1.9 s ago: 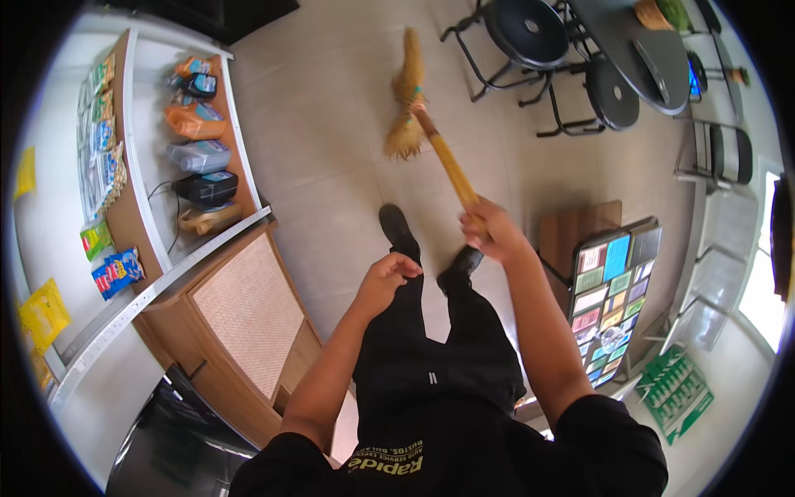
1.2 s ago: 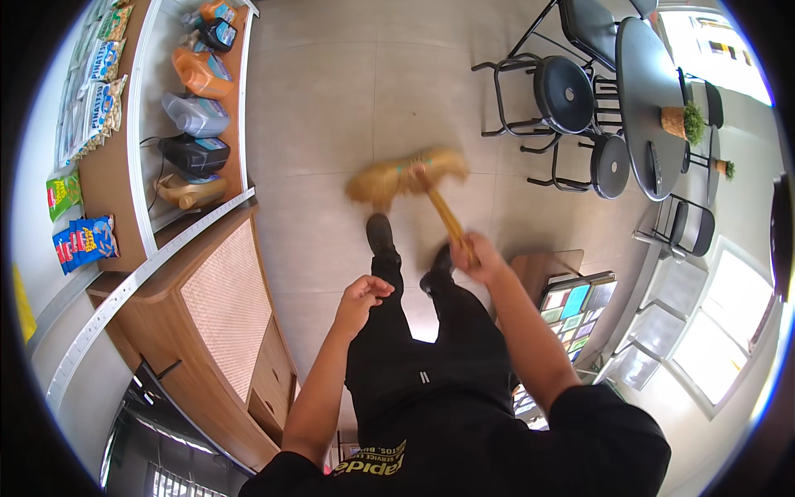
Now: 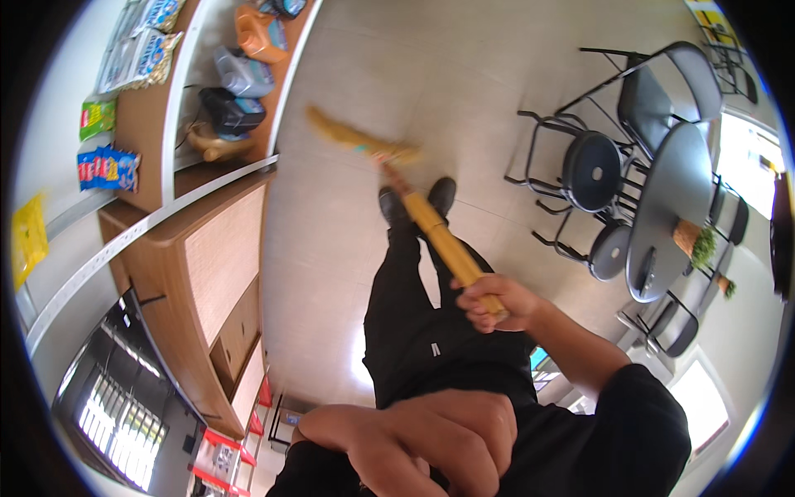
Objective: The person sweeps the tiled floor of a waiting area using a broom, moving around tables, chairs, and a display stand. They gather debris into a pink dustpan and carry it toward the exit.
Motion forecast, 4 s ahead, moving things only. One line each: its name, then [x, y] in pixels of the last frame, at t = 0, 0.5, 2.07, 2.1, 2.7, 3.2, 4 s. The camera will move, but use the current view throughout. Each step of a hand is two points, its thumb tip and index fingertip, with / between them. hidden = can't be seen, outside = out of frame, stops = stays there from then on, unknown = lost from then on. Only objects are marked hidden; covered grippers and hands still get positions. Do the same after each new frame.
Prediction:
straw broom with yellow handle: [402, 189] [357, 176] [382, 96] [378, 108] [332, 67] [397, 34] [410, 6]
left hand: outside outside/[485, 494] [429, 134]/[436, 149] [421, 139]/[427, 153] [345, 77]/[347, 82] [432, 62]/[424, 68] [425, 35]/[423, 40]
right hand: [470, 291]/[458, 289] [373, 167]/[364, 178] [512, 179]/[485, 183] [499, 179]/[473, 185] [375, 86]/[376, 90] [452, 73]/[448, 78] [427, 35]/[431, 41]

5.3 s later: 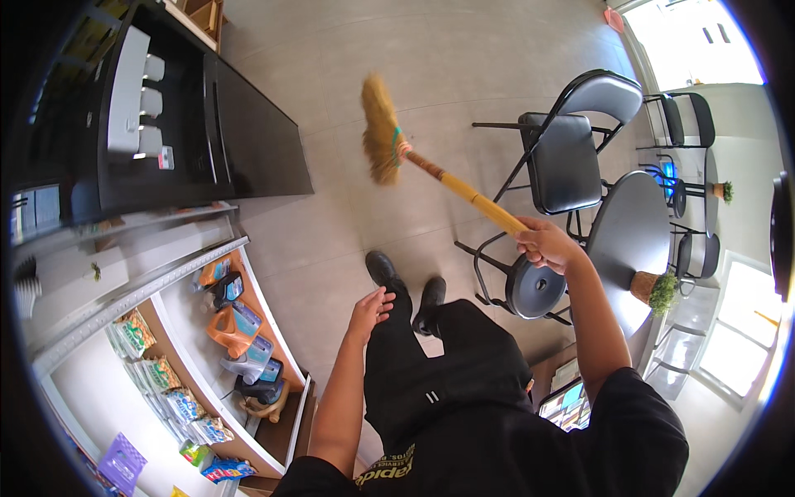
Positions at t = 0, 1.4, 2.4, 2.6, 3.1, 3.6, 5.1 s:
straw broom with yellow handle: [431, 168] [465, 13] [370, 26] [451, 17] outside outside [270, 16]
left hand: [379, 294]/[384, 289] [379, 166]/[388, 171] [351, 79]/[359, 89] [369, 53]/[377, 64] [345, 33]/[355, 43] [301, 64]/[310, 72] [292, 67]/[302, 73]
right hand: [518, 237]/[509, 225] [516, 55]/[514, 51] [425, 35]/[421, 38] [505, 27]/[502, 30] [537, 10]/[534, 13] outside outside

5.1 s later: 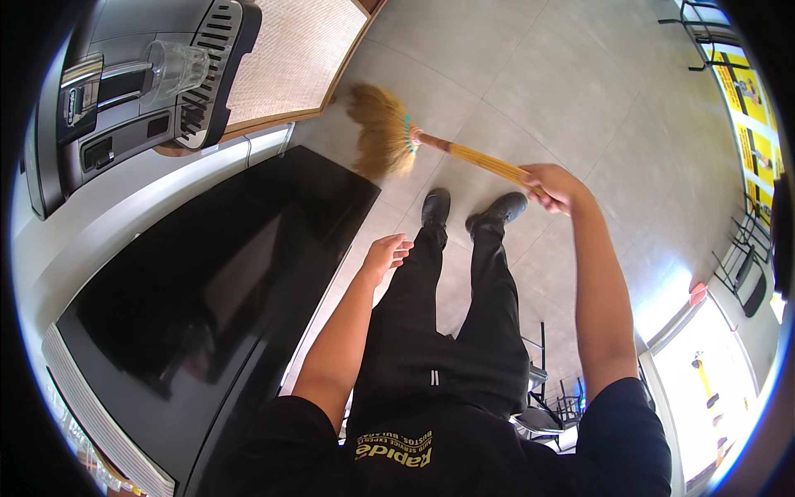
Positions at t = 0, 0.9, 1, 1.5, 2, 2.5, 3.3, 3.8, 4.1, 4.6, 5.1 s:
straw broom with yellow handle: [437, 143] [431, 72] [417, 56] [453, 31] [583, 144] [633, 191] [570, 201] [642, 271] [661, 227] outside [630, 58]
left hand: [400, 237]/[406, 238] [470, 227]/[470, 210] [465, 218]/[465, 204] [458, 207]/[458, 201] [469, 248]/[468, 239] [485, 274]/[481, 261] [429, 292]/[427, 280] [375, 286]/[374, 282] [364, 288]/[368, 281] [457, 67]/[456, 68] outside/[497, 5]
right hand: [525, 180]/[517, 172] [483, 132]/[475, 119] [463, 108]/[456, 97] [497, 83]/[489, 80] [620, 227]/[615, 218] [650, 294]/[648, 277] [577, 262]/[576, 253] [634, 309]/[633, 309] [656, 312]/[658, 304] [601, 42]/[595, 40] [659, 122]/[654, 119]

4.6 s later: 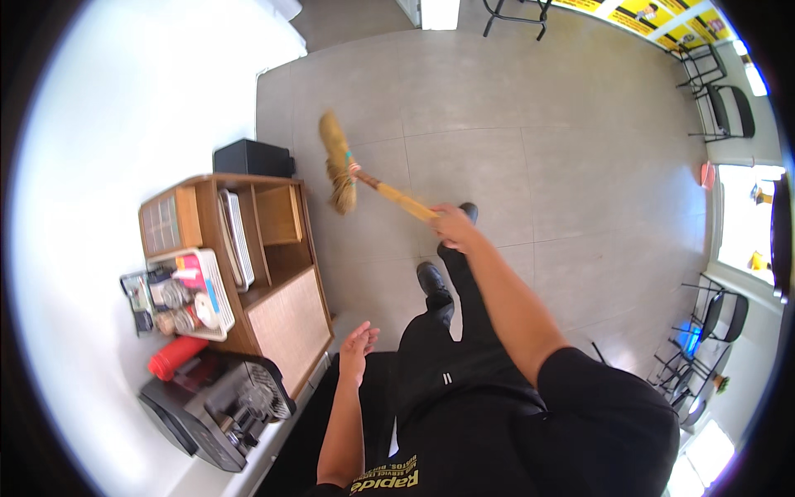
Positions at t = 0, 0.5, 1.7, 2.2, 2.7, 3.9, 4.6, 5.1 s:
straw broom with yellow handle: [370, 181] [482, 141] [312, 63] [516, 82] [631, 164] [463, 319] [654, 240] [690, 202]
left hand: [364, 333]/[368, 324] [354, 268]/[360, 265] [287, 187]/[296, 189] [325, 123]/[331, 129] [420, 107]/[422, 115] [556, 92]/[550, 98] [593, 89]/[583, 93] [618, 100]/[607, 102]
right hand: [428, 223]/[429, 212] [538, 173]/[535, 172] [340, 70]/[343, 76] [557, 116]/[556, 119] [641, 201]/[638, 206] [425, 348]/[420, 358] [646, 273]/[642, 276] [676, 219]/[672, 222]

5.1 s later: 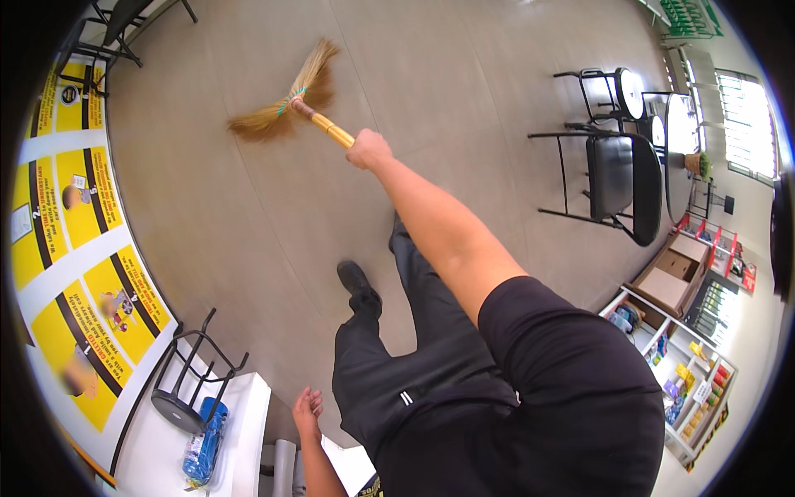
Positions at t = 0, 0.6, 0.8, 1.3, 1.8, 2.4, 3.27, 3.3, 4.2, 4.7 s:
straw broom with yellow handle: [304, 109] [530, 165] [560, 192] [430, 103] [315, 41] [528, 84] [583, 112] [579, 111] [525, 29] [491, 8]
left hand: [306, 396]/[309, 388] [313, 326]/[316, 317] [321, 311]/[322, 303] [284, 318]/[288, 311] [266, 302]/[270, 297] [342, 194]/[341, 196] [350, 211]/[346, 219] [347, 213]/[343, 222] [359, 161]/[359, 170] [348, 114]/[348, 123]
right hand: [352, 153]/[358, 149] [608, 249]/[605, 225] [607, 251]/[606, 236] [473, 149]/[473, 145] [356, 78]/[355, 74] [574, 174]/[570, 160] [586, 105]/[587, 106] [580, 104]/[580, 105] [536, 52]/[534, 56] [506, 35]/[503, 39]

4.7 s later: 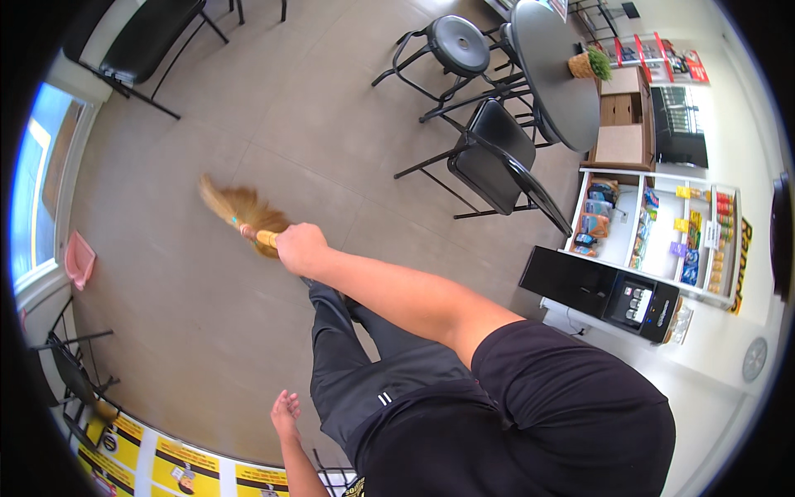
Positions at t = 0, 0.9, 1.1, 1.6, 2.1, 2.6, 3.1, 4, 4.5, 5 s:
straw broom with yellow handle: [251, 232] [491, 320] [522, 334] [563, 304] [606, 243] [621, 181] [628, 128] [580, 29] outside outside
left hand: [283, 399]/[285, 391] [368, 357]/[363, 352] [413, 335]/[407, 331] [473, 286]/[462, 287] [604, 233]/[597, 232] [549, 196]/[548, 202] [601, 119]/[597, 122] [595, 51]/[591, 52] outside outside
right hand: [288, 251]/[290, 251] [537, 373]/[536, 355] [546, 386]/[548, 372] [567, 356]/[568, 348] [611, 298]/[606, 295] [631, 222]/[627, 220] [644, 166]/[639, 165] [603, 46]/[601, 50] outside outside

